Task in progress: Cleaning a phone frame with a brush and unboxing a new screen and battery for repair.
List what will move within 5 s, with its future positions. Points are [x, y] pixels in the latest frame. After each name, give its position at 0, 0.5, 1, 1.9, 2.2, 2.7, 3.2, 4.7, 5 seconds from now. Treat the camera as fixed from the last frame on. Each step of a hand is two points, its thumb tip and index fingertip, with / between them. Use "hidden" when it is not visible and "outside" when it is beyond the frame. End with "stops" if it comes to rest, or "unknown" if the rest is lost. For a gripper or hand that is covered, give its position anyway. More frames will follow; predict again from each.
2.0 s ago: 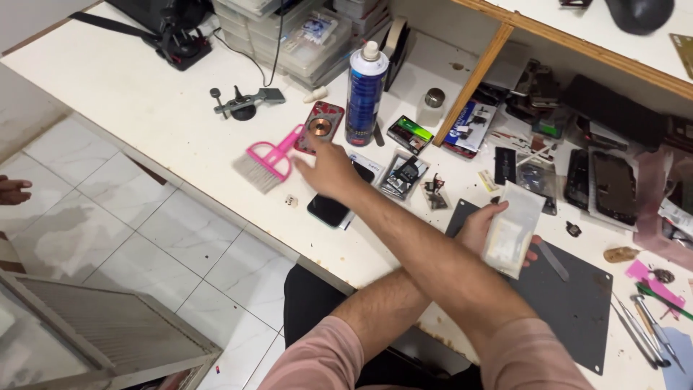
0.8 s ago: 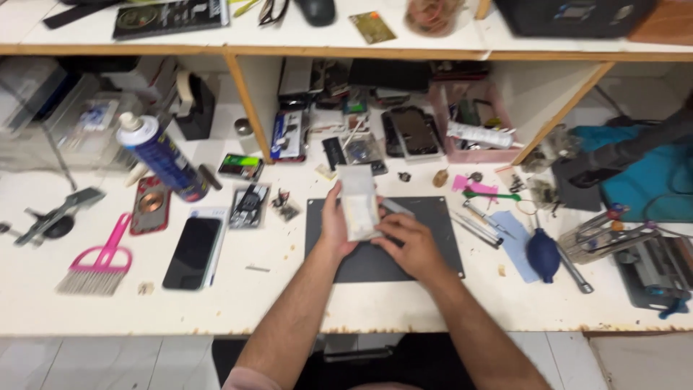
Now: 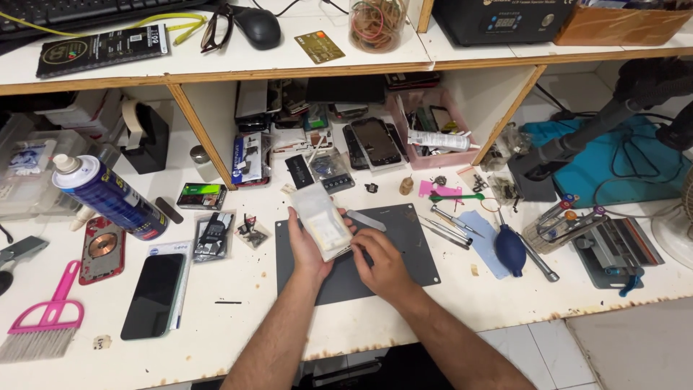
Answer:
translucent white sleeve: [322, 221] [317, 215] [319, 214] [298, 209] [282, 207] [301, 210] [341, 261] [328, 253] [328, 253]
open phone frame with circuit board: hidden hidden hidden [336, 249] [336, 250] [372, 218] [365, 222] [345, 235] [338, 242]
yellow-edged phone battery: hidden hidden hidden [336, 252] [335, 254] [377, 227] [370, 232] [349, 243] [342, 248]
black flex cable: hidden hidden hidden [344, 239] [341, 240] [386, 214] [378, 219] [356, 229] [349, 236]
left hand: [289, 206]/[336, 202] [286, 210]/[340, 204] [287, 211]/[343, 204] [266, 207]/[316, 193] [250, 208]/[296, 191] [293, 206]/[293, 205] [332, 256]/[307, 256] [352, 291]/[348, 276] [344, 292]/[339, 273]
right hand: [355, 244]/[352, 240] [347, 245]/[347, 243] [350, 244]/[350, 241] [342, 247]/[339, 237] [345, 251]/[341, 241] [387, 225]/[387, 219] [380, 227]/[379, 222] [360, 238]/[358, 234] [351, 246]/[353, 240]

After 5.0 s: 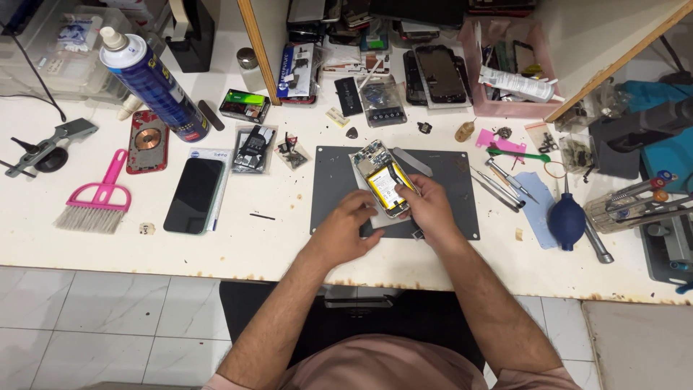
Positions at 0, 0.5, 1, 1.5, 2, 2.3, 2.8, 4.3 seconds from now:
small SIM card tray: [418, 235] [419, 234] [421, 234] [422, 233] [417, 209] [414, 195] hidden hidden
black flex cable: [395, 174] [390, 183] [395, 192] stops
left hand: [380, 230]/[378, 211] [378, 227]/[370, 207] [386, 232]/[371, 203] [379, 229]/[372, 206] [377, 222]/[373, 209] [391, 205]/[395, 195] [375, 182]/[379, 174] [358, 188]/[354, 166]
right hand: [396, 185]/[397, 181] [392, 196]/[398, 190] [402, 218]/[415, 202] [416, 239]/[418, 223] [431, 221]/[429, 212] [423, 199]/[423, 190] [417, 191]/[417, 176] [392, 183]/[391, 161]

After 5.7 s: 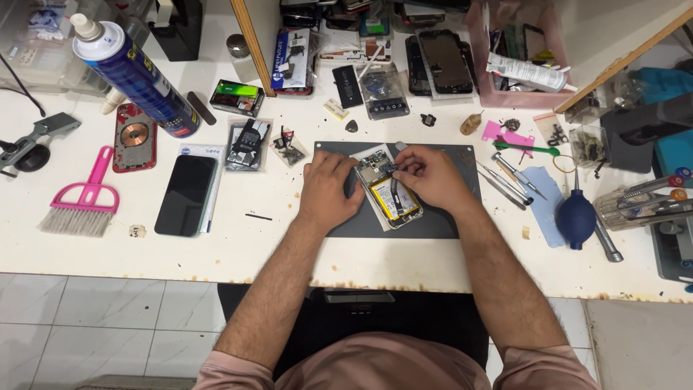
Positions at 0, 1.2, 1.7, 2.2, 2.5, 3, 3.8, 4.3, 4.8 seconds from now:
open phone frame with circuit board: [389, 187] [389, 187] [385, 185] [384, 185] [383, 184] [383, 185] [398, 171] [386, 180] [382, 180]
yellow-edged phone battery: [392, 197] [392, 197] [391, 194] [392, 195] [391, 195] [391, 197] [401, 185] [385, 193] [384, 194]
black flex cable: [394, 188] [347, 160] [345, 170] [341, 177] stops
left hand: [358, 183]/[358, 164] [341, 168]/[342, 163] [341, 180]/[342, 175] [343, 181]/[341, 175] [350, 179]/[345, 173] [355, 177]/[350, 176] [382, 172]/[391, 163] [378, 166]/[384, 156] [381, 159]/[389, 152]
right hand: [398, 177]/[396, 162] [401, 199]/[411, 179] [384, 215]/[410, 190] [386, 216]/[413, 190] [383, 217]/[411, 190] [378, 223]/[406, 187] [375, 207]/[407, 162] [392, 217]/[393, 185] [384, 216]/[387, 190]

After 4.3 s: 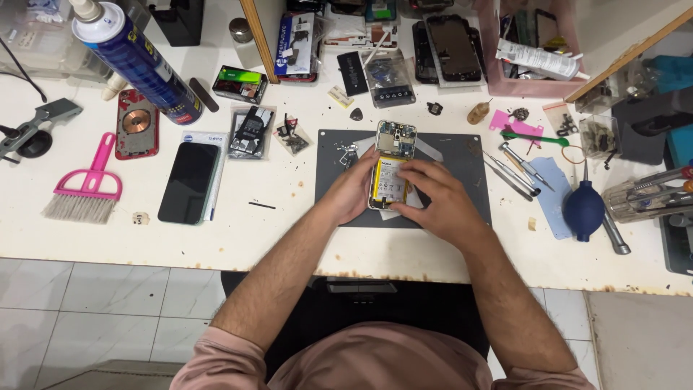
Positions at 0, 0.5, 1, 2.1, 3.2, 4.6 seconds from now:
yellow-edged phone battery: [390, 180] [389, 181] [392, 178] [399, 168] [412, 169] [420, 193]
right hand: [397, 204]/[398, 172] [388, 203]/[391, 176] [394, 203]/[392, 185] [417, 175]/[413, 164] [435, 180]/[436, 170] [425, 193]/[423, 165]

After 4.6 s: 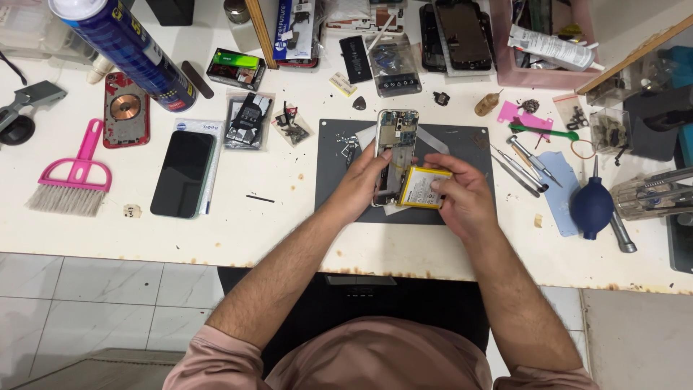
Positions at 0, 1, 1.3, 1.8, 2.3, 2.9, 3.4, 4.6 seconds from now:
open phone frame with circuit board: [394, 158] [388, 164] [390, 166] [390, 166] [395, 162] [396, 160] [393, 159] [285, 127]
yellow-edged phone battery: [424, 187] [451, 177] [452, 178] [437, 167] [407, 182] [409, 178] [413, 170] [383, 169]
left hand: [392, 150]/[394, 127] [381, 149]/[398, 149] [384, 151]/[393, 143] [389, 152]/[395, 144] [385, 150]/[393, 132] [378, 160]/[397, 137] [370, 153]/[395, 141] [241, 134]/[273, 100]
right hand: [430, 188]/[428, 158] [461, 178]/[461, 153] [465, 174]/[456, 157] [450, 165]/[441, 151] [421, 181]/[418, 163] [423, 174]/[424, 163] [429, 170]/[430, 158] [397, 166]/[396, 151]

